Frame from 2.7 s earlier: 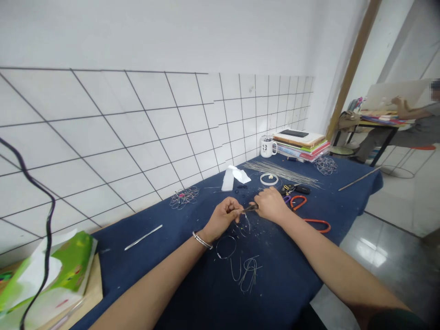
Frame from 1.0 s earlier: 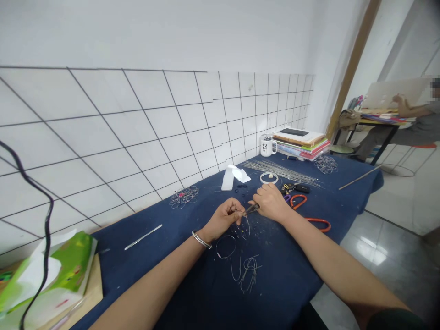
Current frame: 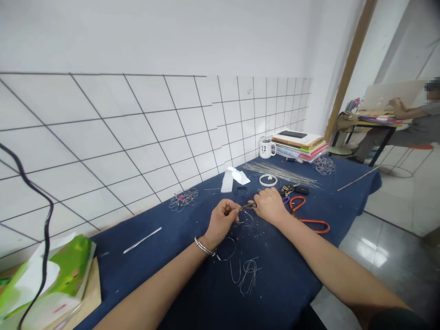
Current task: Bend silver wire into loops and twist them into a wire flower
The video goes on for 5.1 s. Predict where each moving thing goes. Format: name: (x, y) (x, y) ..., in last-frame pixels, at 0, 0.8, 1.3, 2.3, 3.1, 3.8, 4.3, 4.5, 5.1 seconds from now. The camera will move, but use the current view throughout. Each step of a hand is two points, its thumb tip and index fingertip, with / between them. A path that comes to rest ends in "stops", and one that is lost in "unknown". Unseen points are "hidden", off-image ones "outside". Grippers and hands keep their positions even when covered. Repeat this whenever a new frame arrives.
looped silver wire flower piece: (245, 217) (244, 219) (244, 219) (243, 221) (239, 225) (235, 224) (234, 209) stops
left hand: (239, 209)/(236, 209) (239, 209)/(236, 209) (240, 210)/(237, 209) (240, 210)/(238, 209) (240, 212)/(239, 210) (235, 209)/(236, 206) (227, 200)/(230, 204) (227, 201)/(229, 207) (224, 201)/(226, 207)
right hand: (253, 201)/(259, 202) (253, 203)/(258, 205) (253, 204)/(258, 205) (253, 203)/(259, 204) (251, 207)/(257, 208) (254, 210)/(257, 210) (252, 206)/(259, 209) (250, 206)/(257, 209) (254, 207)/(258, 208)

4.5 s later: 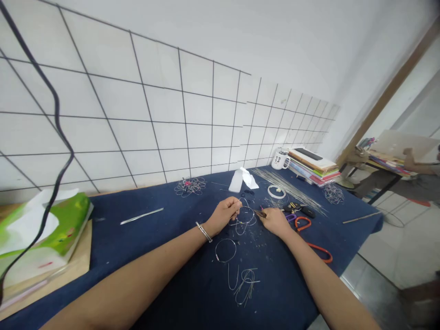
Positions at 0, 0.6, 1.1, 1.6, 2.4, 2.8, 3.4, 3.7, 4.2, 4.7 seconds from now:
looped silver wire flower piece: (245, 217) (244, 218) (244, 217) (246, 220) (255, 221) (256, 222) (252, 211) stops
yellow-handled pliers: (261, 214) (261, 214) (266, 210) (267, 211) (269, 206) (268, 205) (274, 205) (272, 208) (271, 209) (274, 205)
left hand: (241, 204)/(240, 210) (239, 203)/(238, 210) (239, 202)/(238, 208) (243, 206)/(241, 212) (249, 212)/(248, 217) (248, 212)/(249, 216) (241, 204)/(241, 208) (241, 204)/(244, 208) (244, 207)/(245, 211) (242, 205)/(242, 207)
right hand: (257, 215)/(263, 220) (261, 217)/(264, 219) (264, 211)/(267, 215) (261, 210)/(260, 214) (260, 208)/(256, 214) (260, 208)/(258, 210) (264, 208)/(262, 210) (262, 212)/(260, 216) (261, 213)/(258, 216) (263, 209)/(259, 212)

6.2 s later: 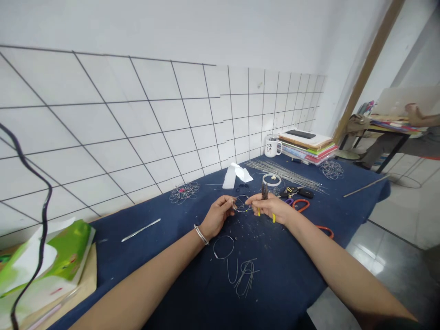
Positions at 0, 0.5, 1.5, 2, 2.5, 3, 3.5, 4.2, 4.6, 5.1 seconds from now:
looped silver wire flower piece: (241, 204) (242, 204) (246, 221) (235, 209) (205, 217) (203, 217) (207, 217) (208, 216) (206, 217) (179, 223)
yellow-handled pliers: (265, 193) (265, 194) (261, 198) (265, 194) (250, 211) stops
left hand: (232, 200)/(236, 201) (233, 202)/(235, 199) (238, 205)/(240, 205) (229, 196)/(231, 196) (196, 210)/(198, 208) (194, 228)/(196, 226) (199, 218)/(205, 217) (203, 210)/(204, 212) (204, 210)/(205, 211) (178, 210)/(178, 212)
right hand: (255, 204)/(249, 203) (254, 204)/(249, 203) (253, 201)/(246, 205) (255, 202)/(250, 202) (247, 217)/(249, 207) (248, 220)/(247, 207) stops

